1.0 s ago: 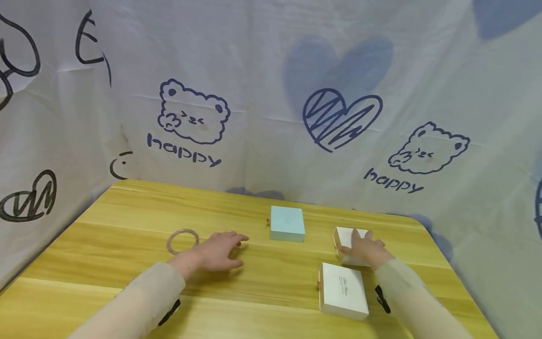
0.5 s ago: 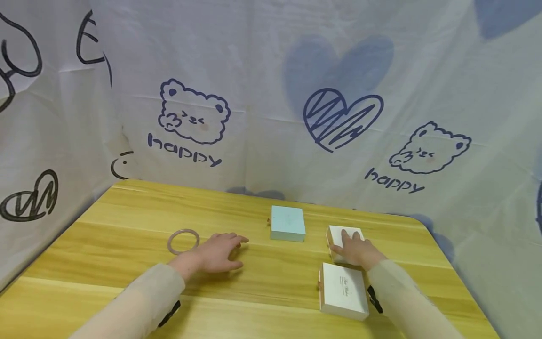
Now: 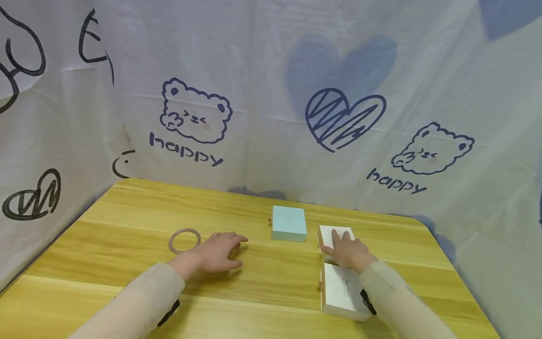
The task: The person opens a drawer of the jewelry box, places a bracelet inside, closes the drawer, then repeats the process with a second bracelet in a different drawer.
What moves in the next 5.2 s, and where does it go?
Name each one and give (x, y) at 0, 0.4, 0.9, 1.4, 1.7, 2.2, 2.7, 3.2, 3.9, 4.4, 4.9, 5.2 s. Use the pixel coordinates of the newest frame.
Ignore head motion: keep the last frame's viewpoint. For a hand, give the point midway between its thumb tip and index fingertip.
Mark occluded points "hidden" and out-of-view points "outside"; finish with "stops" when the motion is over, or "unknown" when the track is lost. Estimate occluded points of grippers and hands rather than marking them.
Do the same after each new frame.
white jewelry box with sliding drawer: (336, 242) (331, 247) (325, 253) (297, 259) (286, 260) (278, 259) (276, 264) stops
left hand: (246, 247) (247, 246) (247, 245) (246, 245) (246, 245) (245, 246) (248, 250) (252, 260) (247, 258) (241, 258) (232, 257) (230, 257)
right hand: (323, 236) (319, 241) (314, 246) (290, 256) (278, 258) (270, 259) (269, 263) unknown

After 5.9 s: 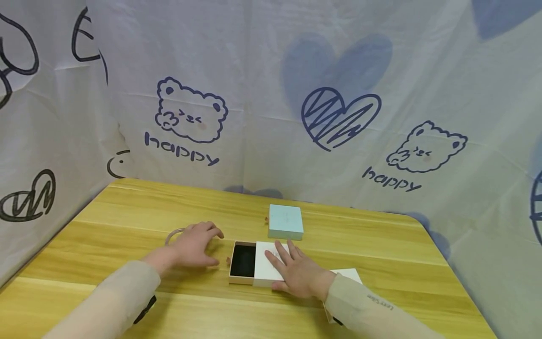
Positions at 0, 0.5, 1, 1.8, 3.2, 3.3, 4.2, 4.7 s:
pale pink bangle bracelet: (177, 236) (177, 236) (181, 240) (182, 240) (208, 241) (212, 242) (235, 253) (237, 255)
left hand: (223, 246) (202, 237) (187, 237) (187, 238) (212, 238) (216, 239) (237, 247) (240, 249)

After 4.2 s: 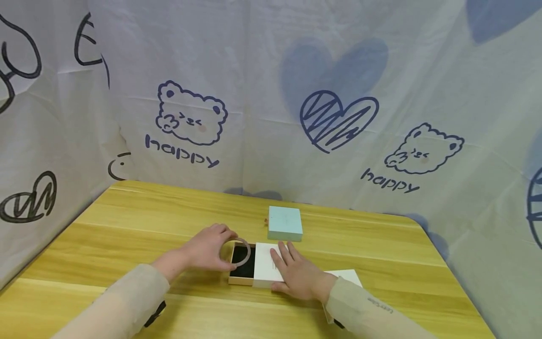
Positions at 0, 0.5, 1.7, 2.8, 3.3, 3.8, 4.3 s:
pale pink bangle bracelet: (235, 253) (237, 255) (246, 261) stops
left hand: (237, 248) (239, 250) (250, 256) (249, 251) (238, 255) (243, 256) (247, 256)

